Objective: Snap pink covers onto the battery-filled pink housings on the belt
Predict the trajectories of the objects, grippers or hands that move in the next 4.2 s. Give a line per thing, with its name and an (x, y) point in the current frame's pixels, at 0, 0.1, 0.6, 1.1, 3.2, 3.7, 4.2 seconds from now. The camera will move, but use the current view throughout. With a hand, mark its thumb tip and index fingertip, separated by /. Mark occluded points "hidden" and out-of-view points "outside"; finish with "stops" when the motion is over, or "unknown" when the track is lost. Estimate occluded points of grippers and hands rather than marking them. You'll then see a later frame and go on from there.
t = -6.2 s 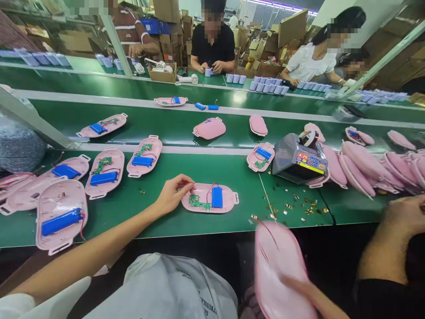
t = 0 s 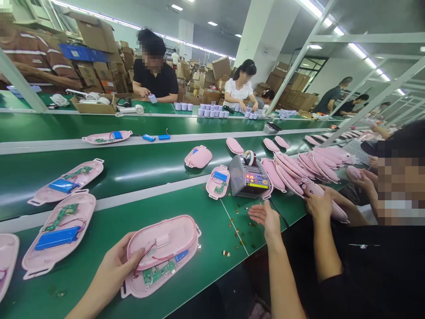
pink housing with blue battery: (159, 268) (160, 267) (160, 269) (144, 281) (167, 169) stops
pink cover: (162, 240) (162, 240) (161, 241) (139, 251) (166, 164) stops
pink housing with blue battery: (67, 183) (67, 183) (67, 183) (67, 183) hidden (148, 233) (160, 259)
left hand: (150, 244)/(148, 236) (151, 243)/(149, 236) (148, 246)/(151, 237) (142, 251)/(151, 237) unknown
right hand: (263, 198)/(255, 207) (263, 194)/(255, 201) (251, 200)/(253, 202) (147, 237)/(150, 241) unknown

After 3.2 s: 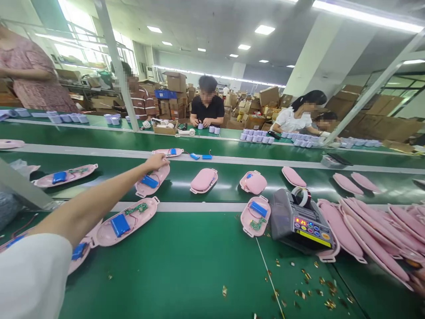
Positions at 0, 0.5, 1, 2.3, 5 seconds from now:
pink housing with blue battery: hidden (182, 244) (191, 277) (169, 299) (183, 282)
pink cover: hidden hidden outside (213, 245) (187, 250)

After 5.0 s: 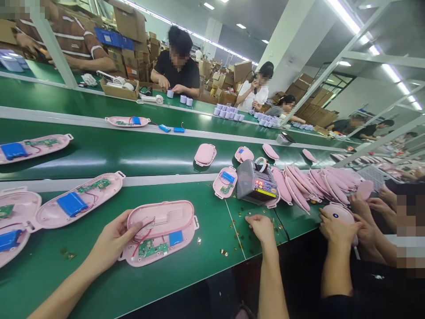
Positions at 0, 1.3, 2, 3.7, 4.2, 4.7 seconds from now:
pink housing with blue battery: (159, 243) (156, 244) (154, 249) (165, 159) stops
pink cover: (161, 218) (160, 219) (151, 225) (164, 153) stops
pink housing with blue battery: (32, 148) (32, 148) (32, 148) hidden (165, 217) (167, 217)
left hand: (147, 222)/(147, 215) (144, 224)/(148, 217) (138, 230)/(143, 224) unknown
right hand: (247, 212)/(252, 218) (216, 206)/(217, 205) (154, 214)/(163, 209) unknown

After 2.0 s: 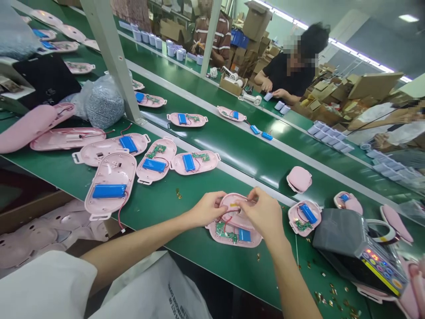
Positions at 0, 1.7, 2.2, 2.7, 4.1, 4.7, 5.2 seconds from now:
pink housing with blue battery: (234, 232) (264, 160) stops
pink cover: (236, 210) (265, 154) stops
pink housing with blue battery: (187, 120) hidden (232, 210) (232, 211) (221, 218) (224, 218) (223, 220)
pink cover: hidden hidden hidden (302, 304) (241, 208) (250, 211) (238, 208)

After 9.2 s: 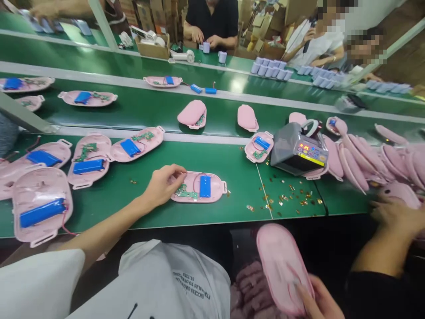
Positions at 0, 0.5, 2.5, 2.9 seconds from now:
pink housing with blue battery: (198, 187) (178, 191) (197, 187) (201, 187)
pink cover: (284, 268) (206, 162) (198, 167) (199, 167)
left hand: (185, 177)/(186, 177) (172, 175)/(175, 177) (188, 164)/(184, 166) (186, 168)/(184, 167)
right hand: (289, 258)/(289, 254) (196, 170)/(206, 165) (329, 168)/(314, 170) (318, 165)/(311, 171)

